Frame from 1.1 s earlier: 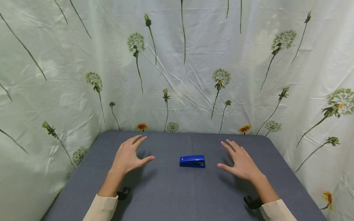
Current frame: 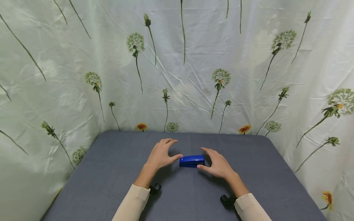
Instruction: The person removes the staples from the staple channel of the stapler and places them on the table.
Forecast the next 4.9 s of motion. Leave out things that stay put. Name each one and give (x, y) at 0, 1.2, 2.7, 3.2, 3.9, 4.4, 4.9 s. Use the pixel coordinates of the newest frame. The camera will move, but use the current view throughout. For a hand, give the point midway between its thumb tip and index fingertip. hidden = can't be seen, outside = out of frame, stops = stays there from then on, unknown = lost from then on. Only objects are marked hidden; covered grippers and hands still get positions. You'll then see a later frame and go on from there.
blue stapler: (192, 161) (194, 161) (192, 160) (189, 160) (184, 160) (182, 161) (181, 162)
left hand: (179, 149) (195, 160) (190, 156) (185, 154) (174, 156) (169, 158) (167, 159)

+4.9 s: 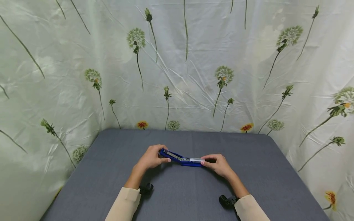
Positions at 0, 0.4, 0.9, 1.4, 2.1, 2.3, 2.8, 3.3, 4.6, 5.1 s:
left hand: (168, 157) (167, 159) (176, 156) (187, 162) (189, 163) (189, 163) (190, 162) (192, 159) (191, 160) (187, 158)

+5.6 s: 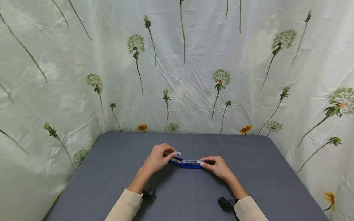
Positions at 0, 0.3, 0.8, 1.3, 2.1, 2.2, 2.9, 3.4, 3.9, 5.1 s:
silver strip of staples: (177, 153) (172, 151) (159, 150) (152, 151) (152, 159) (153, 160) (152, 163) stops
left hand: (174, 155) (169, 154) (156, 152) (148, 152) (148, 160) (148, 161) (148, 165) (148, 165) (147, 166) (172, 153)

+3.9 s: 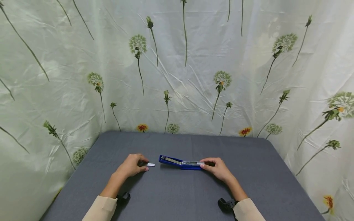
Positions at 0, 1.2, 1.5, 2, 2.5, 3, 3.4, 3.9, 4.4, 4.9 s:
left hand: (146, 166) (172, 154) (180, 157) (191, 161) (195, 164) stops

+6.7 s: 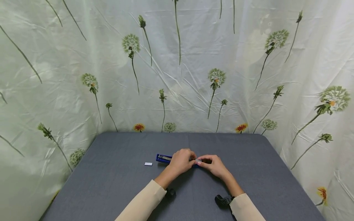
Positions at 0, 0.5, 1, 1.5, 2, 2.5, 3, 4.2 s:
silver strip of staples: (197, 160) (195, 160) (190, 158) (183, 155) (171, 149) (161, 151) (146, 152) (140, 162)
left hand: (196, 162) (192, 161) (187, 159) (181, 156) (168, 152) (156, 153) (142, 154) (135, 164)

